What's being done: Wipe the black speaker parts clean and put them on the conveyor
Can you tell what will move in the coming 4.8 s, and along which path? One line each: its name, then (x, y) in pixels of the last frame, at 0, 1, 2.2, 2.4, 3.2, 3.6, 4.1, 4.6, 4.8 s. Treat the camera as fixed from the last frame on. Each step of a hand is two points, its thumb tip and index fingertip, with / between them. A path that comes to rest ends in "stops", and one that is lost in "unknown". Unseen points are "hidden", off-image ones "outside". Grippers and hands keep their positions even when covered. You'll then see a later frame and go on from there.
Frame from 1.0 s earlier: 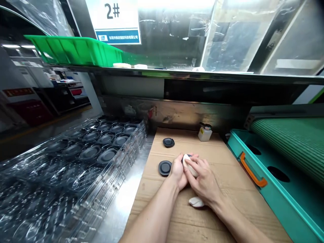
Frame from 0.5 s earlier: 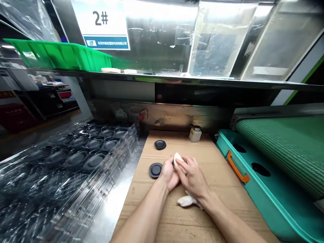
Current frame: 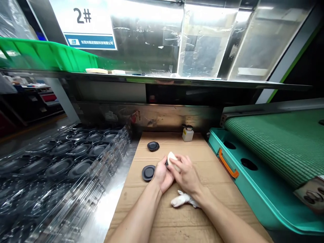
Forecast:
cream half-round sponge: (172, 160) (183, 155) (181, 160) (175, 165) (177, 157) (177, 159) (172, 163) (183, 167) (180, 168)
right hand: (174, 164)/(171, 157) (181, 160)/(181, 150) (177, 162)/(176, 158) (175, 165)/(175, 161) (175, 162)/(176, 158) (177, 160)/(179, 158) (174, 163)/(175, 154) (180, 164)/(179, 162) (178, 164)/(179, 164)

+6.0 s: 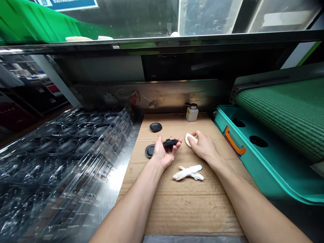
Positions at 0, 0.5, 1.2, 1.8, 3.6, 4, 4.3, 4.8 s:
black round speaker part: (170, 142) (168, 142) (177, 150) (181, 154) hidden (180, 155) (176, 151) (167, 147)
twisted white cloth: (188, 173) (184, 177) (190, 149) (181, 145) hidden (181, 147) (193, 148) (193, 157)
left hand: (162, 135)/(177, 138) (159, 135)/(174, 137) (171, 132)/(187, 146) (178, 133)/(193, 152) unknown
right hand: (190, 138)/(193, 138) (184, 180)/(184, 172) (184, 142)/(181, 143) (185, 147)/(186, 154) (179, 147)/(176, 152) (183, 149)/(182, 155) (186, 142)/(186, 147) (191, 134)/(196, 145)

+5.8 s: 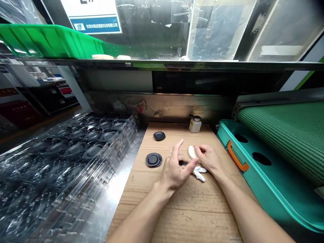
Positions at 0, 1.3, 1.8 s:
left hand: (196, 163)/(185, 145) (161, 125)/(157, 129) (164, 126)/(159, 130)

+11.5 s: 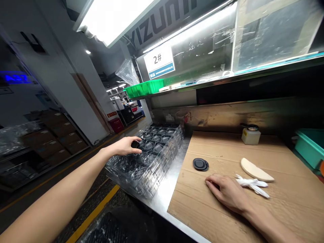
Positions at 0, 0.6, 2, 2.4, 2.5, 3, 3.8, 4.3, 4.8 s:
black round speaker part: (136, 144) (148, 147) hidden hidden hidden hidden hidden hidden hidden
cream half-round sponge: (256, 171) (256, 171) (255, 163) (252, 157) (258, 162) (253, 159) (244, 155) (227, 159) (249, 155)
black round speaker part: hidden hidden outside outside outside hidden (226, 160) (222, 157) (224, 158)
left hand: (141, 152)/(142, 141) (155, 155)/(155, 139) (209, 166)/(209, 157) (243, 149)/(240, 137) outside unknown
right hand: (209, 183)/(208, 187) (209, 182)/(207, 185) (254, 160)/(251, 159) (238, 168)/(236, 167) (235, 170)/(234, 169) unknown

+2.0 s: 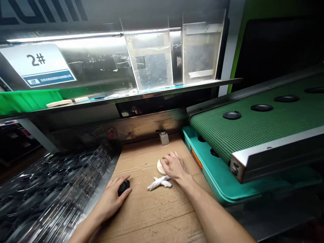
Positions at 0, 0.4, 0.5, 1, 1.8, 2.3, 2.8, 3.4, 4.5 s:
cream half-round sponge: (161, 167) (160, 162) (165, 164) (161, 164) (154, 164) (143, 173) (157, 162) (145, 182) (142, 177)
black round speaker part: (232, 115) (232, 115) (232, 115) (230, 107) (143, 174) (140, 173) (142, 173) (143, 172) (144, 170)
left hand: (129, 189)/(132, 177) (148, 162)/(148, 150) (184, 135)/(184, 129) (234, 109)/(227, 108) (139, 168)/(144, 165) (139, 167)/(144, 163) stops
right hand: (161, 165)/(161, 163) (152, 178)/(153, 176) (151, 181)/(153, 178) unknown

